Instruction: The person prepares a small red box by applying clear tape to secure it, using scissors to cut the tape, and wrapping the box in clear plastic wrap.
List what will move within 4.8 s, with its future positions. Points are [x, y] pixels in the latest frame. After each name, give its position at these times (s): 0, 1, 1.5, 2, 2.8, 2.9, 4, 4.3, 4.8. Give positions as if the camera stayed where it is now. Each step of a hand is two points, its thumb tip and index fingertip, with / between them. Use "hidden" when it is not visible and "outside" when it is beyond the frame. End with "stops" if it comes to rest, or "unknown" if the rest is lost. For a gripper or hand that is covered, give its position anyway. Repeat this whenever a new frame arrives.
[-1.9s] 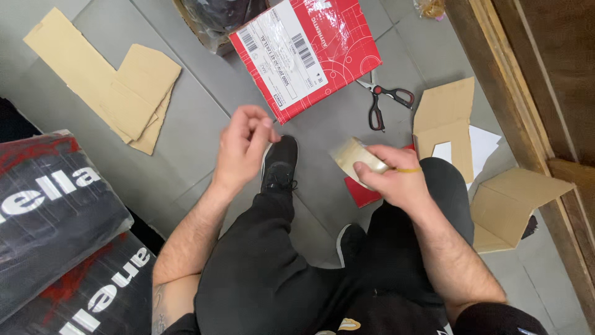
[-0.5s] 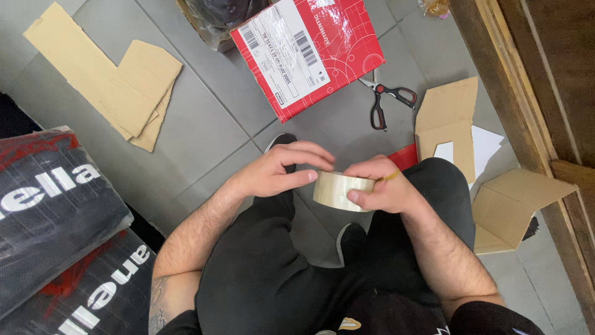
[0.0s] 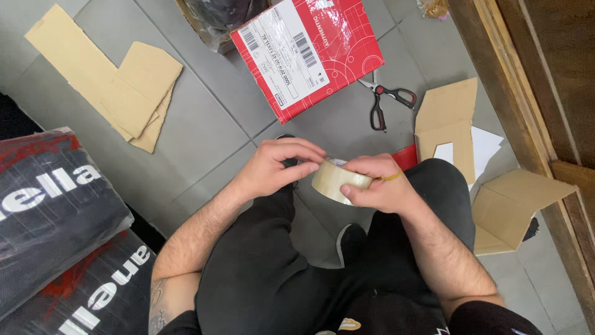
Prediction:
roll of clear tape: [340, 181] [333, 169] [333, 161] [328, 159] [308, 140] stops
left hand: [316, 167]/[324, 159] [307, 152]/[306, 153] [300, 144]/[297, 132] [288, 137]/[291, 133] [264, 49]/[259, 49] [264, 48]/[259, 49] [263, 53]/[261, 46] [248, 44]/[233, 20] [291, 73]/[285, 84]
right hand: [343, 186]/[343, 178] [335, 171]/[335, 165] [330, 170]/[333, 161] [325, 169]/[329, 163] [299, 132]/[312, 150] [299, 132]/[312, 150] [288, 131]/[303, 145] [286, 129]/[301, 142] [282, 132]/[302, 142]

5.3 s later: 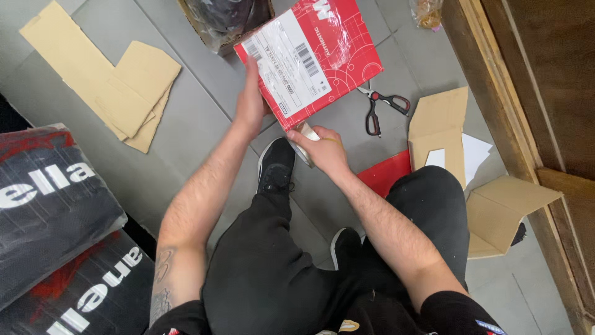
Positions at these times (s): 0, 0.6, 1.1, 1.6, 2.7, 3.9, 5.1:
red cardboard box: [310, 58] [311, 71] [310, 97] [308, 98] [308, 93] [325, 87] [319, 87]
roll of clear tape: [303, 141] [315, 139] [332, 187] [321, 182] [317, 177] [328, 185] [310, 161]
left hand: [265, 73]/[283, 87] [287, 66]/[293, 100] [257, 46]/[260, 67] [246, 50]/[251, 65] [319, 165]/[316, 172] [270, 54]/[275, 66] [296, 103]/[295, 107]
right hand: [288, 136]/[304, 146] [313, 169]/[315, 149] [326, 187]/[338, 198] [312, 175]/[327, 189] [309, 166]/[314, 179] [324, 179]/[329, 192] [305, 153]/[309, 163]

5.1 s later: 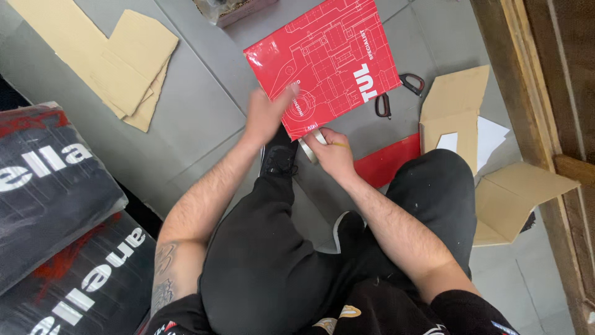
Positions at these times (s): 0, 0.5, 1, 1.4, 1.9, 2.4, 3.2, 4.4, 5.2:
red cardboard box: [323, 65] [322, 63] [317, 74] [300, 72] [299, 72] [298, 72] [292, 70] [304, 56] [325, 75]
roll of clear tape: [312, 145] [314, 146] [319, 149] [330, 171] [324, 168] [319, 164] [314, 155] [317, 151] [326, 165]
left hand: [298, 83]/[297, 87] [317, 129]/[313, 124] [272, 44]/[292, 47] [234, 25]/[243, 37] [229, 21]/[238, 36] [228, 21]/[237, 35] [298, 108]/[302, 122] [313, 121]/[313, 133] [252, 41]/[276, 49]
right hand: [307, 136]/[311, 146] [307, 135]/[306, 144] [312, 166]/[320, 160] [326, 167]/[343, 181] [320, 162]/[339, 177] [314, 158]/[333, 173] [307, 151]/[316, 160] [313, 167]/[318, 166] [321, 158]/[336, 176]

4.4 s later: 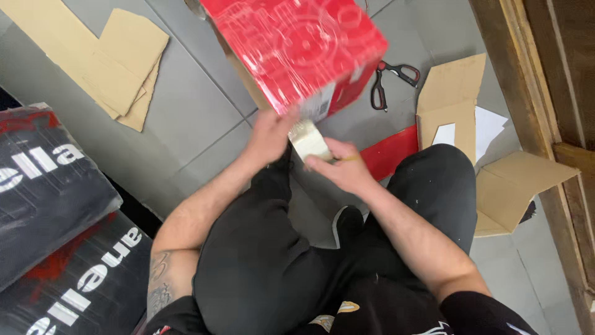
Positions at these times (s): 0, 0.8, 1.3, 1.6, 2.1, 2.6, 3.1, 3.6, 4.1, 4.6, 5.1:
red cardboard box: [293, 47] [314, 65] [329, 60] [344, 35] stops
roll of clear tape: [310, 143] [319, 157] [293, 143] [284, 120] [289, 124] [282, 120] [270, 106] [269, 107] [271, 110] [270, 112] [271, 136]
black and red scissors: [389, 74] [389, 74] [389, 74] [389, 74] [389, 74] [401, 83] [395, 92] [466, 97] [296, 129] [297, 119] [295, 121]
left hand: [304, 113]/[305, 126] [237, 31]/[263, 39] [279, 16]/[292, 28] [262, 40]/[255, 40] [281, 105]/[273, 96] [275, 94]/[277, 94] [266, 82]/[270, 77] [266, 82]/[268, 80] [269, 85]/[270, 80] [271, 87]/[271, 82] [277, 119]/[276, 116]
right hand: [306, 160]/[311, 158] [314, 150]/[329, 169] [289, 129]/[299, 147] [286, 102]/[286, 114] [292, 98]/[293, 104] [380, 104]/[398, 86] [381, 106]/[401, 97] [444, 129]/[442, 132] [331, 164]/[356, 154] [337, 135]/[350, 142] [329, 140]/[343, 138]

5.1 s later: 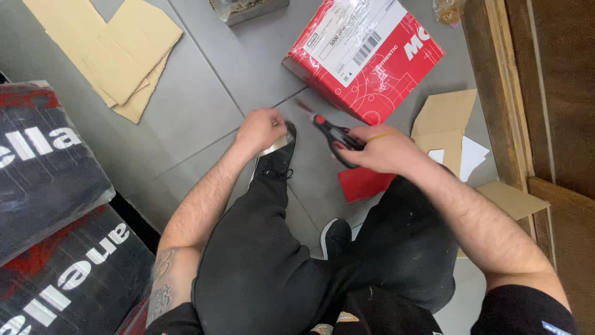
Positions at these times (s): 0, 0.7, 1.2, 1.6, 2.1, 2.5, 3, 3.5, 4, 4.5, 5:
red cardboard box: [364, 54] [364, 54] [364, 54] [364, 54] [364, 54] [364, 54] [364, 54] [364, 54] [376, 44] [340, 55] [342, 65]
roll of clear tape: [274, 142] [325, 153] [319, 166] [336, 153] [332, 150] [329, 153] [334, 146] [335, 145] [374, 132] [371, 158] [370, 155]
black and red scissors: [327, 130] [372, 137] stops
left hand: [282, 127]/[282, 124] [322, 148]/[324, 140] [384, 122]/[385, 121] [396, 98]/[395, 98] [391, 93]/[388, 93] [399, 121]/[401, 61] [394, 94]/[399, 52] [340, 86]/[317, 26] [333, 72]/[331, 68] outside outside/[320, 9]
right hand: [337, 153]/[350, 152] [310, 174]/[320, 152] [340, 163]/[326, 169] [342, 151]/[349, 175] [339, 144]/[347, 168] [340, 142]/[347, 166] [341, 140]/[348, 164] [343, 136]/[343, 157] [382, 126]/[372, 124] [374, 151]/[368, 155] [371, 145]/[363, 162]

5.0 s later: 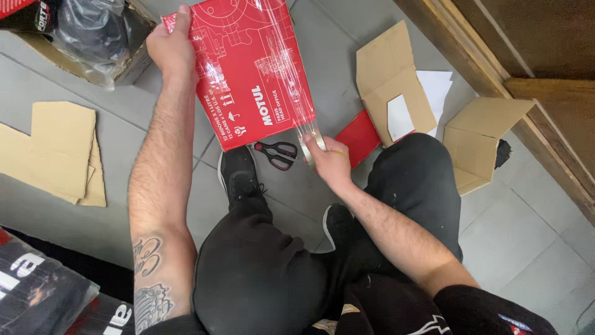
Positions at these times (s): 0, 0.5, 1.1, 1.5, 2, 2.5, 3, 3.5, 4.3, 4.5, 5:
red cardboard box: [244, 70] [241, 70] [253, 50] [240, 67] [232, 64] [230, 63] [233, 63] [226, 55] [238, 70] stops
roll of clear tape: [311, 145] [306, 140] [306, 134] [322, 136] [316, 138] [308, 127] [301, 114] [316, 146] [312, 141] [310, 141] [309, 135]
left hand: [183, 7]/[186, 31] [176, 11]/[182, 37] [257, 134]/[248, 127] [188, 42]/[194, 48] [170, 20]/[180, 36] [167, 14]/[181, 36] [247, 133]/[232, 115] [175, 36]/[188, 40] [196, 44]/[202, 54] [198, 45]/[204, 54] [257, 156]/[241, 134]
right hand: [306, 135]/[308, 154] [301, 127]/[300, 148] [301, 123]/[304, 135] [316, 139]/[322, 144] [312, 127]/[315, 148] [303, 114]/[308, 137] [300, 97]/[302, 111] [311, 132]/[312, 139] [307, 129]/[313, 150] [305, 127]/[311, 146] [301, 124]/[305, 135]

